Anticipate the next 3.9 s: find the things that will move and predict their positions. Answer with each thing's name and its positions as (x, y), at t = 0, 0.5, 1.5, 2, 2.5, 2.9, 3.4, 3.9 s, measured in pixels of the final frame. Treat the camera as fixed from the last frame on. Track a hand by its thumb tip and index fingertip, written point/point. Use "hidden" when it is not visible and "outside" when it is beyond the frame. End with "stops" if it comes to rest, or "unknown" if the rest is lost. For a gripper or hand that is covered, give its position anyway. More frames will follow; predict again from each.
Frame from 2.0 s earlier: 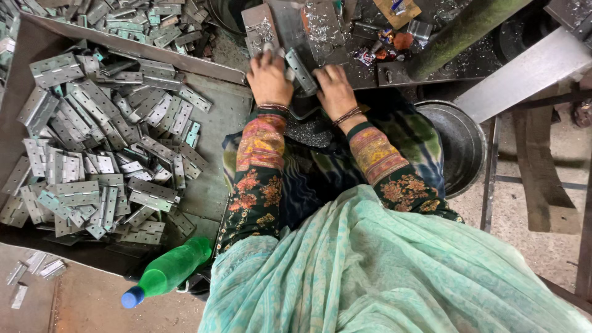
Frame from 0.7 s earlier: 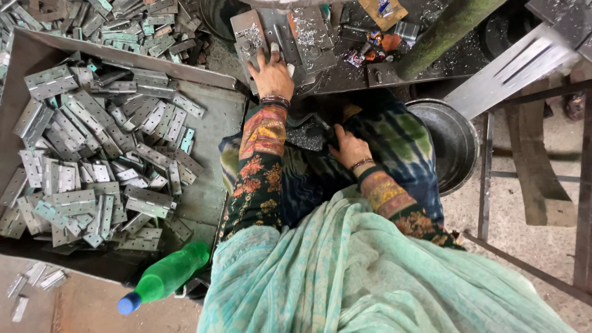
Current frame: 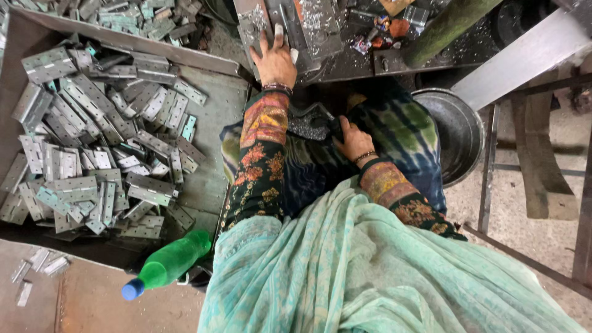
steel butt hinge: (191, 151) (191, 151) (191, 151) (171, 153) (199, 145) (191, 135) (262, 57) (292, 53)
bent metal lever with black grip: (323, 110) (320, 118) (308, 103) (301, 102) (302, 103) (307, 100) (312, 107) (315, 107)
right hand: (333, 141)/(341, 117) (331, 146)/(339, 122) (328, 138)/(334, 111) (322, 138)/(329, 111) (321, 137)/(329, 112) (326, 137)/(335, 112) stops

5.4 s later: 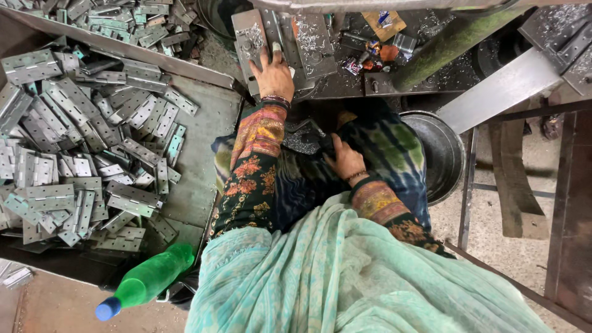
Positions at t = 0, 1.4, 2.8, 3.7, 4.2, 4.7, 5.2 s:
steel butt hinge: (279, 35) (282, 39) (318, 67) (285, 57) (285, 46) (281, 36) (282, 36)
left hand: (285, 73)/(282, 63) (283, 67)/(278, 53) (290, 77)/(287, 67) (283, 82)/(278, 78) (280, 80)/(278, 68) (277, 71)/(275, 52) (282, 73)/(279, 63)
right hand: (324, 155)/(334, 132) (327, 157)/(336, 135) (331, 82)/(340, 73) (327, 149)/(335, 124) (329, 154)/(339, 134) stops

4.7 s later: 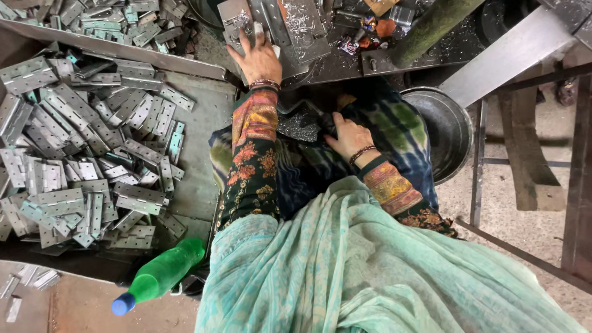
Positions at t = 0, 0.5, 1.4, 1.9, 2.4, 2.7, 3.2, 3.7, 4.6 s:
steel butt hinge: (175, 140) (175, 140) (175, 140) (178, 143) (209, 140) (204, 138) (193, 97) (273, 45) (264, 24)
bent metal lever with black grip: (310, 105) (310, 104) (288, 107) (289, 109) (288, 107) (289, 106) (297, 106) (304, 104) (306, 105)
left hand: (268, 59)/(264, 39) (273, 61)/(270, 50) (203, 89)/(189, 81) (199, 146)/(197, 143) (211, 161)/(200, 148) (207, 163)/(203, 153) (201, 104)/(177, 94) (284, 76)/(284, 64) (271, 57)/(267, 50)
right hand: (329, 141)/(338, 117) (327, 139)/(336, 117) (318, 140)/(324, 112) (318, 139)/(323, 111) (318, 138)/(323, 110) (317, 137)/(324, 112) (321, 138)/(328, 112) stops

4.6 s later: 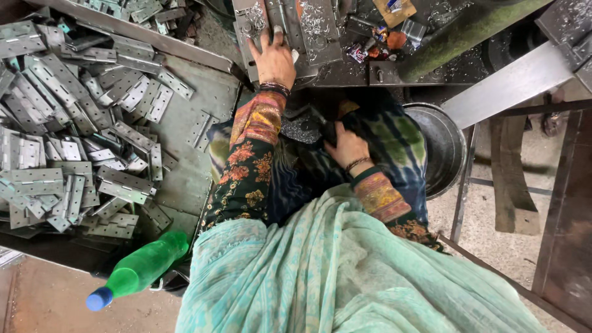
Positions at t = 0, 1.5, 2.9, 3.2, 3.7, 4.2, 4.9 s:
steel butt hinge: (281, 22) (280, 22) (304, 78) (317, 81) (297, 61) (290, 40) (284, 30)
left hand: (285, 58)/(281, 49) (283, 51)/(279, 38) (287, 84)/(287, 69) (293, 73)/(290, 65) (292, 79)/(282, 58) (288, 70)/(282, 58) (285, 64)/(279, 53)
right hand: (325, 143)/(338, 123) (327, 148)/(339, 127) (325, 143)/(338, 122) (327, 100)/(337, 80) (315, 86)/(307, 64) (326, 149)/(339, 128) (324, 154)/(336, 132)

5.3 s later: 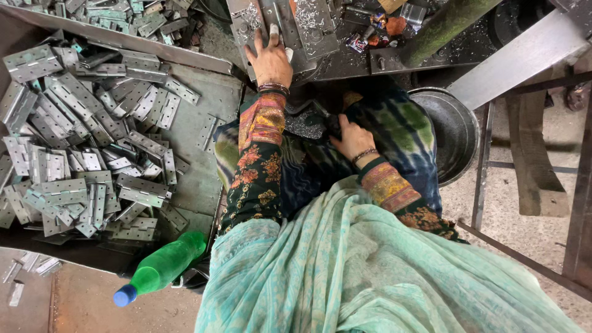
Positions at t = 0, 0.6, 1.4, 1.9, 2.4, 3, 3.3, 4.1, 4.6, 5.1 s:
steel butt hinge: (278, 23) (272, 15) (270, 11) hidden hidden hidden hidden hidden hidden hidden
steel butt hinge: (210, 132) (210, 132) (210, 132) (207, 139) (204, 145) (199, 149) (177, 103) (270, 37) stops
bent metal lever with black grip: (317, 105) (315, 107) (316, 106) (296, 99) (293, 113) (294, 111) (291, 102) (304, 98) stops
left hand: (280, 58)/(278, 46) (274, 49)/(271, 35) (279, 50)/(272, 36) (194, 93)/(187, 87) (210, 143)/(199, 137) (211, 145)/(188, 136) (191, 98)/(166, 92) (286, 69)/(277, 57) (283, 70)/(278, 52) (295, 66)/(280, 56)
right hand: (331, 139)/(341, 116) (330, 141)/(340, 119) (328, 143)/(339, 120) (321, 133)/(329, 105) (320, 141)/(328, 114) (322, 139)/(330, 113) (321, 137)/(329, 111) (324, 134)/(334, 105) stops

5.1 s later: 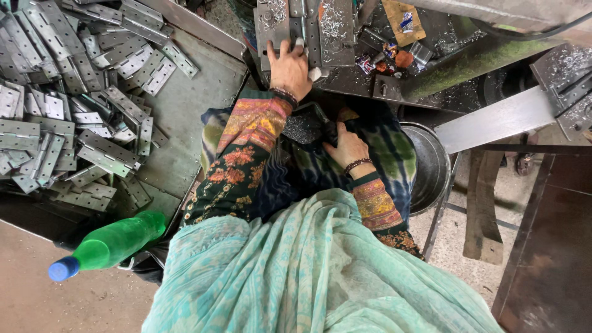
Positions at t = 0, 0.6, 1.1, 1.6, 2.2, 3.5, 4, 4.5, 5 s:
steel butt hinge: (304, 39) (305, 38) (298, 33) (304, 38) (305, 39) (305, 46) (305, 42) (305, 32) (304, 25)
left hand: (313, 74)/(300, 61) (307, 81)/(302, 72) (303, 76)/(300, 61) (308, 73)/(300, 56) (307, 72)/(301, 60) (304, 81)/(306, 63) (296, 68)/(295, 56) (298, 70)/(296, 61) (300, 60)/(297, 54)
right hand: (325, 146)/(341, 123) (325, 145)/(340, 124) (322, 147)/(338, 124) (324, 146)/(340, 123) (325, 147)/(340, 124) (325, 148)/(339, 124) (324, 147)/(339, 124) (320, 153)/(334, 134) (319, 151)/(335, 134)

